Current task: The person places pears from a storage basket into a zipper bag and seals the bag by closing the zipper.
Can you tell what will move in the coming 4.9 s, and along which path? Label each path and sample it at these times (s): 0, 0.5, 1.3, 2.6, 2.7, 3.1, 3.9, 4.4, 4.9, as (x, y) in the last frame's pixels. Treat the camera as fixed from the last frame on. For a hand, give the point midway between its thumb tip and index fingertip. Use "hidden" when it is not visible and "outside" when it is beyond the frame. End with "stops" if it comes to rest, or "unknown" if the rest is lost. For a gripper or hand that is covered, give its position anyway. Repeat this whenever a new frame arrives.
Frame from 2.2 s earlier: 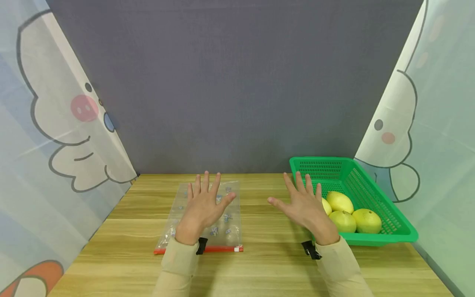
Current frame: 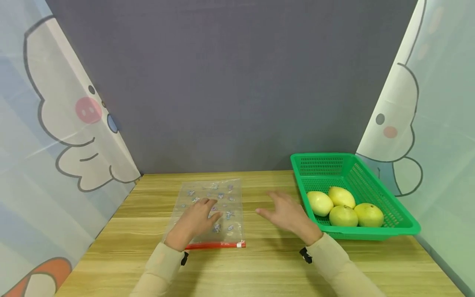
left hand: (217, 212) (213, 223) (204, 249) (214, 243) (215, 241) (220, 240) (229, 236) (233, 229) (234, 219)
right hand: (262, 203) (257, 208) (254, 214) (251, 233) (252, 233) (251, 236) (243, 232) (243, 230) (245, 228)

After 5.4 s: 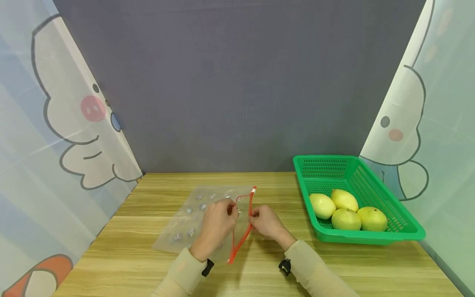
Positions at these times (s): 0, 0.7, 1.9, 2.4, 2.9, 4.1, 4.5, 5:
left hand: (235, 213) (225, 199) (225, 196) stops
right hand: (248, 225) (254, 221) (255, 212) (256, 215) (270, 211) (315, 203) (326, 205) (333, 215)

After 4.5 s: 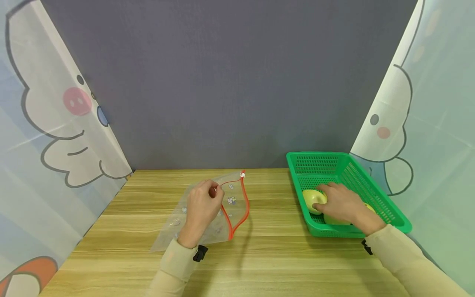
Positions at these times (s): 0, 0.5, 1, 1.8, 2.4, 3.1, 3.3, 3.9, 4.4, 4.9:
yellow-green pear: (337, 216) (337, 216) (337, 214) (336, 212) (336, 205) (326, 195) (323, 192) (315, 188) (304, 189) (291, 190)
right hand: (318, 202) (325, 211) unknown

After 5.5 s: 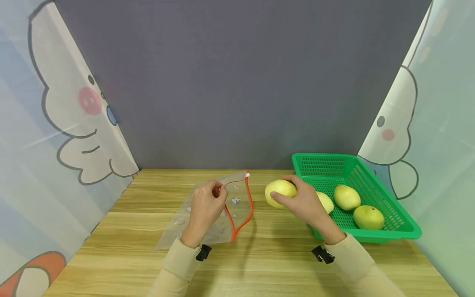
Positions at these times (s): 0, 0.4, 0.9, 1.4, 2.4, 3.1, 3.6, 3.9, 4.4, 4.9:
clear zipper bag with red seal: (209, 212) (209, 212) (210, 212) (210, 212) (217, 212) (217, 210) (221, 210) stops
yellow-green pear: (281, 193) (270, 195) (260, 199) (253, 206) (220, 220) stops
left hand: (222, 192) (222, 192) (222, 192) (223, 192) (221, 191) (209, 185) (217, 188) stops
right hand: (277, 189) (267, 191) (255, 195) (246, 202) (241, 204) (244, 203) (254, 206) (272, 195) (291, 192) (303, 186)

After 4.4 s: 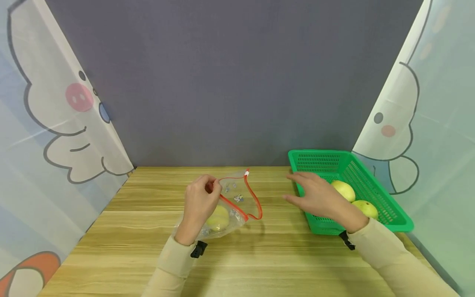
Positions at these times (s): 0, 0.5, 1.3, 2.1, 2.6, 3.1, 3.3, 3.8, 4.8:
yellow-green pear: (317, 199) (317, 199) (317, 199) (317, 199) (317, 199) (317, 199) (317, 200) (319, 200) (319, 183)
right hand: (287, 188) (299, 183) (311, 184) (310, 183) (311, 181) (310, 191) (311, 194) (313, 202) (313, 188)

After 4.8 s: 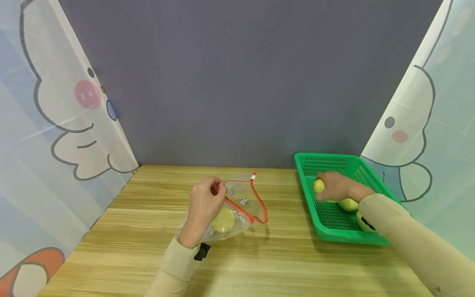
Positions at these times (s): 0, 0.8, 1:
yellow-green pear: (327, 189) (324, 179) (322, 176)
right hand: (320, 192) (317, 180) (315, 179)

